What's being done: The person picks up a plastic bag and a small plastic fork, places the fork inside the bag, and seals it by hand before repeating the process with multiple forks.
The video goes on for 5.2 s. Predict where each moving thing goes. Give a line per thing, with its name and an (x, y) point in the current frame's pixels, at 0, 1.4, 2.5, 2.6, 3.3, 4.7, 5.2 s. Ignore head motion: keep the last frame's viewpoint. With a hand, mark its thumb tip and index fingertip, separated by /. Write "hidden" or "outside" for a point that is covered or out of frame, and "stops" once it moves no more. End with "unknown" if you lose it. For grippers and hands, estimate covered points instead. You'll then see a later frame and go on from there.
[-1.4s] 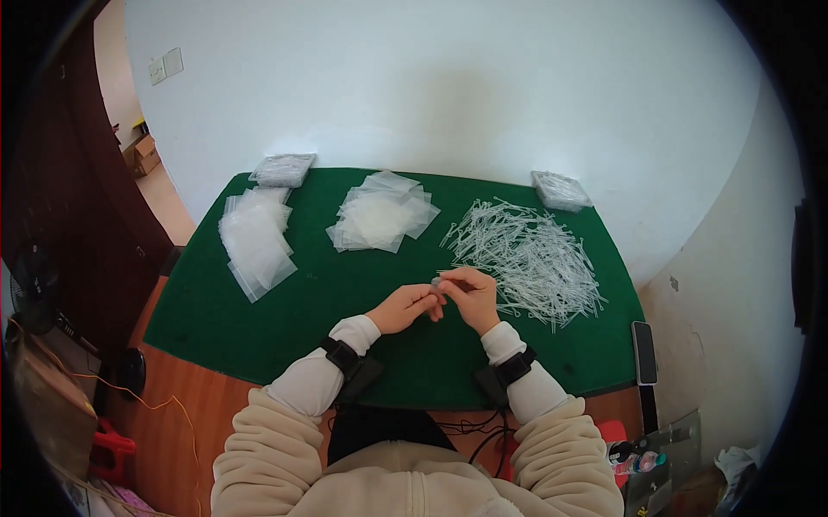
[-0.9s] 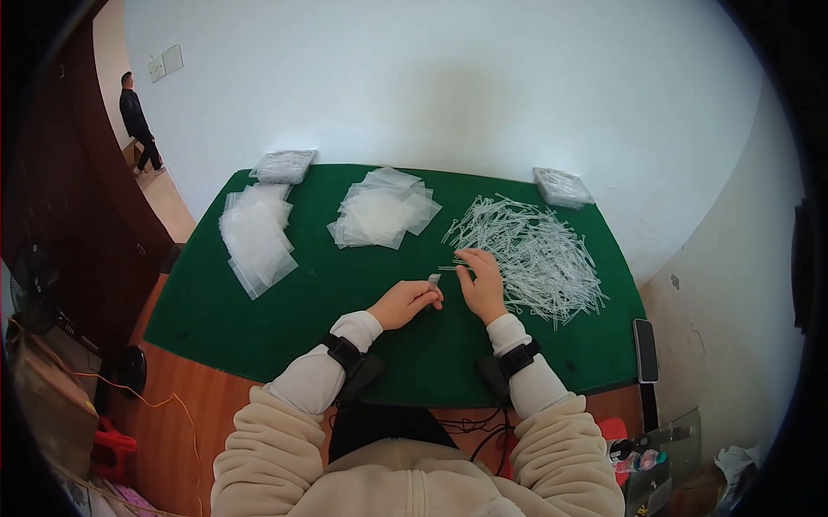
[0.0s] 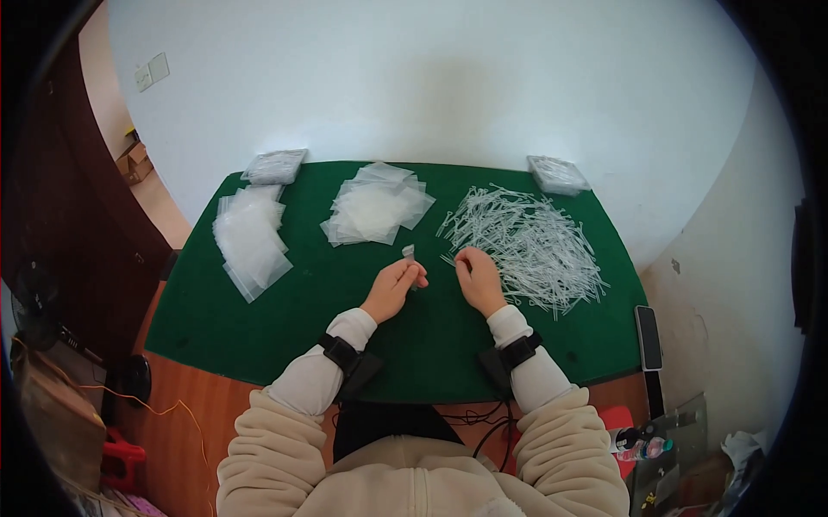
bunch of clear plastic forks: (410, 260) (427, 277) (429, 281) (429, 281) (428, 280) (392, 250) (412, 259)
clear plastic fork: (454, 264) (435, 277) hidden hidden hidden hidden hidden
clear plastic fork: hidden hidden hidden hidden hidden (470, 259) (423, 294)
left hand: (418, 269)/(424, 276) (429, 283)/(435, 295) (426, 281)/(426, 279) (427, 284)/(428, 282) (428, 292)/(431, 287) (395, 250)/(405, 260) (411, 263)/(415, 273)
right hand: (461, 263)/(460, 263) (439, 280)/(442, 260) (436, 281)/(436, 264) (435, 282)/(435, 267) (430, 285)/(429, 278) (474, 263)/(477, 264) (445, 281)/(437, 280)

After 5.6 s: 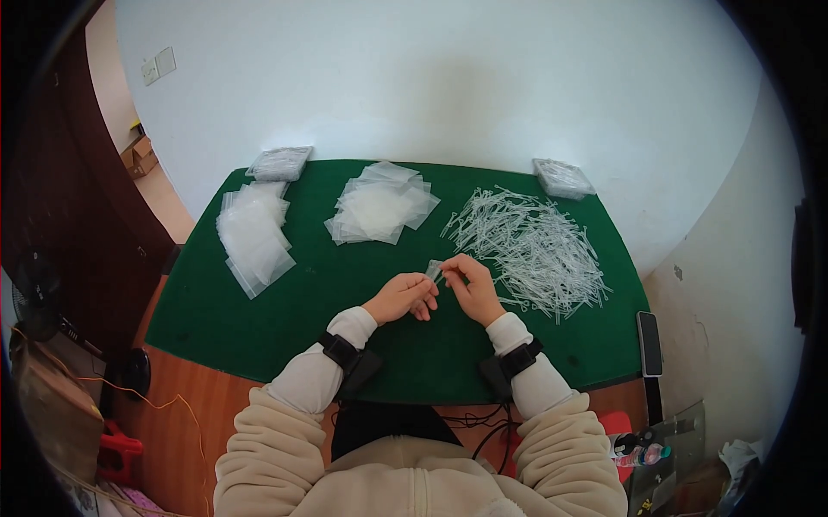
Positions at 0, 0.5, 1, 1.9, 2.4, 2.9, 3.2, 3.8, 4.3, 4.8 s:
clear plastic fork: hidden hidden hidden (472, 267) (473, 271) (471, 283) (468, 269) (423, 295) (430, 290) (438, 283)
left hand: (429, 280)/(433, 294) (433, 289)/(439, 304) (435, 295)/(441, 299) (436, 299)/(439, 303) (437, 298)/(439, 304) (437, 299)/(439, 304) (427, 279)/(431, 284) (419, 273)/(422, 277) (429, 285)/(433, 297) (435, 295)/(439, 306)
right hand: (450, 273)/(445, 269) (448, 274)/(445, 263) (446, 275)/(441, 270) (470, 265)/(481, 260) (476, 277)/(484, 278) (477, 293)/(487, 291) (473, 282)/(479, 281) (442, 288)/(439, 280) unknown

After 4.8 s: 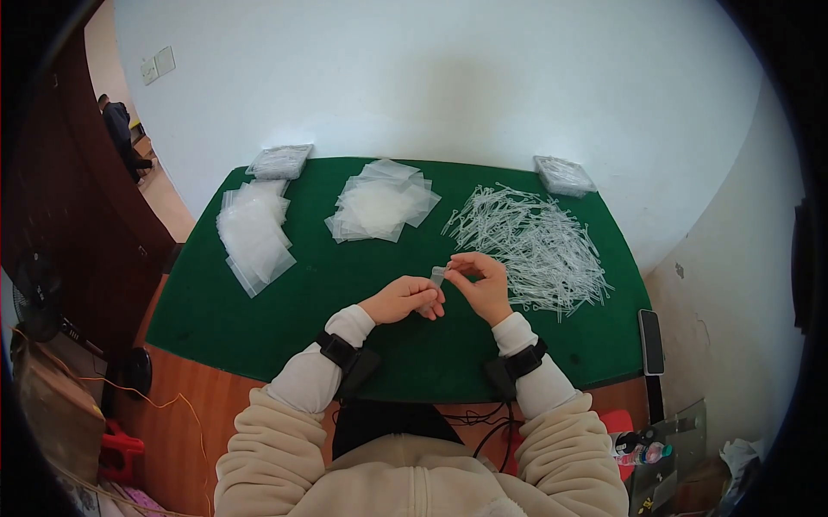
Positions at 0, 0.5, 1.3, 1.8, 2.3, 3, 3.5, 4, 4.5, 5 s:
bunch of clear plastic forks: (433, 284) (430, 280) (432, 281) (434, 281) (433, 281) (435, 279) (439, 276) (439, 273) (378, 242) (383, 237)
left hand: (436, 293)/(440, 304) (432, 290)/(432, 284) (432, 293)/(428, 291) (432, 291)/(432, 291) (432, 291)/(431, 290) (434, 291)/(435, 291) (437, 289)/(439, 291) (438, 287)/(439, 289) (380, 238)/(389, 242) (381, 236)/(393, 235)
right hand: (450, 272)/(452, 262) (436, 284)/(436, 279) (430, 290)/(436, 287) (432, 287)/(440, 287) (431, 288)/(436, 285) (433, 287)/(438, 286) (435, 284)/(441, 285) (434, 281)/(438, 281) (389, 216)/(395, 212) (406, 186)/(413, 178)

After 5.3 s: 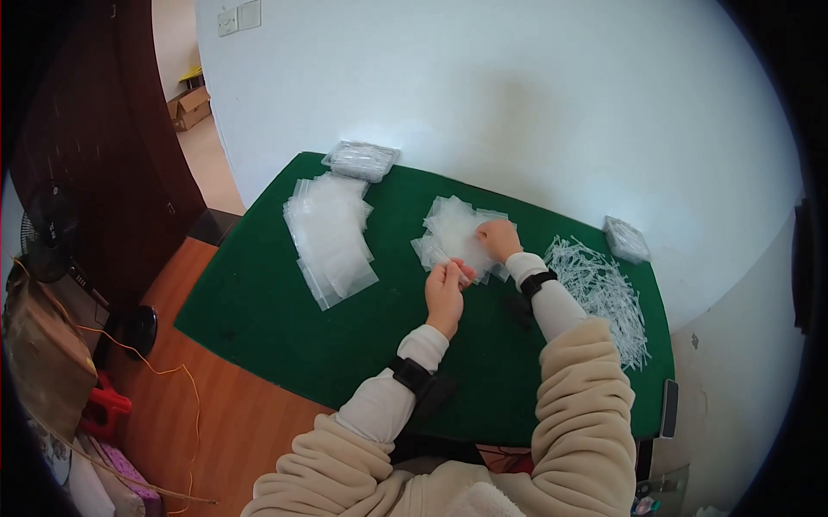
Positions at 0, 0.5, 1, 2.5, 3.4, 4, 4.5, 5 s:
bunch of clear plastic forks: (452, 266) (452, 266) (477, 284) (479, 293) (496, 340) (497, 341) (497, 342) (502, 352)
clear zip bag: (484, 238) (518, 284) (514, 324) (511, 334) (510, 350) (510, 351) (509, 352) (504, 355)
left hand: (452, 261)/(462, 262) (453, 260)/(459, 259) (485, 286)/(490, 286) (485, 291)/(491, 294) (508, 336)/(509, 345) (509, 330)/(507, 336) (498, 343)/(492, 334) (510, 333)/(505, 327)
right hand: (478, 236)/(483, 237) (535, 281)/(534, 278) (506, 342)/(512, 306) (498, 318)/(521, 281) (511, 303)/(500, 301) (506, 309)/(501, 312) (511, 315)/(509, 318) (520, 316)/(512, 321)

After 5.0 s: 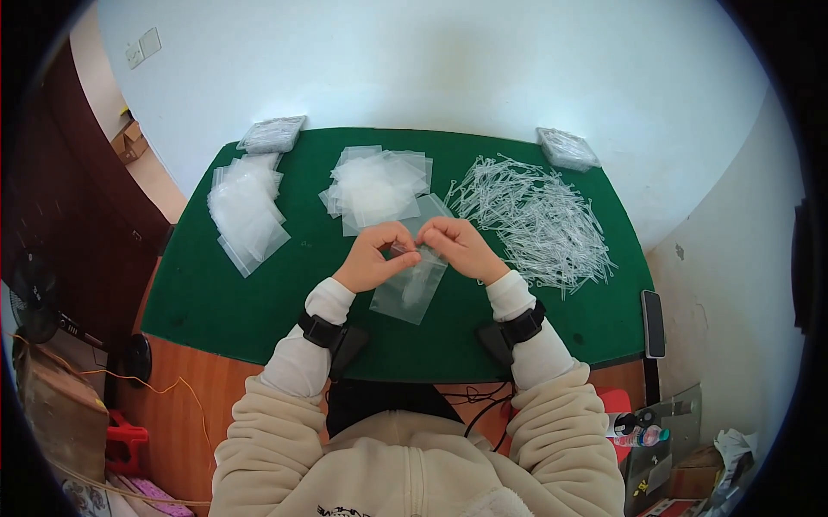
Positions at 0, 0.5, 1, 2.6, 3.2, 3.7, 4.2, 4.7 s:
bunch of clear plastic forks: (414, 282) (404, 237) (389, 240) (396, 242) (393, 244) (403, 246) (411, 244) (410, 246)
clear zip bag: (409, 283) (402, 253) (393, 244) (395, 245) (393, 248) (405, 249) (413, 244) (413, 246)
left hand: (417, 261)/(411, 255) (395, 228)/(388, 226) (389, 225)/(381, 223) (361, 207)/(374, 223) (363, 210)/(374, 226) (379, 218)/(392, 227) (394, 229)/(394, 215) (407, 250)/(413, 235)
right hand: (423, 241)/(420, 248) (429, 224)/(420, 231) (413, 251)/(412, 244) (427, 225)/(420, 238) (421, 230)/(413, 241) (428, 225)/(419, 239) (434, 220)/(430, 238) (431, 223)/(431, 220)

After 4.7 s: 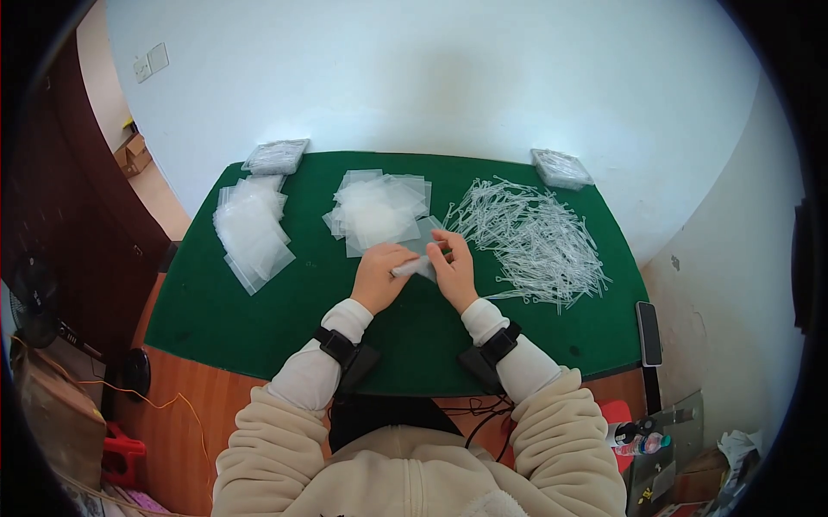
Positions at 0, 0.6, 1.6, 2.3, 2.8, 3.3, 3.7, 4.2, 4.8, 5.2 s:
bunch of clear plastic forks: (411, 266) (404, 263) (411, 273) (426, 296) stops
clear zip bag: (414, 266) (407, 257) (417, 266) (428, 288) (426, 290) (431, 299) (430, 296) stops
left hand: (408, 270)/(414, 256) (395, 247)/(385, 248) (392, 244)/(393, 251) (411, 265)/(407, 271) (405, 266)/(403, 274) (412, 273)/(412, 281) (412, 274)/(411, 281) (408, 269)/(406, 275) stops
right hand: (431, 243)/(431, 241) (422, 256)/(423, 263) (440, 247)/(441, 259) (425, 258)/(426, 262) (429, 260)/(429, 264) (420, 266)/(420, 270) (428, 261)/(427, 265) (434, 255)/(433, 259) (420, 266)/(418, 269) (434, 256)/(428, 259)

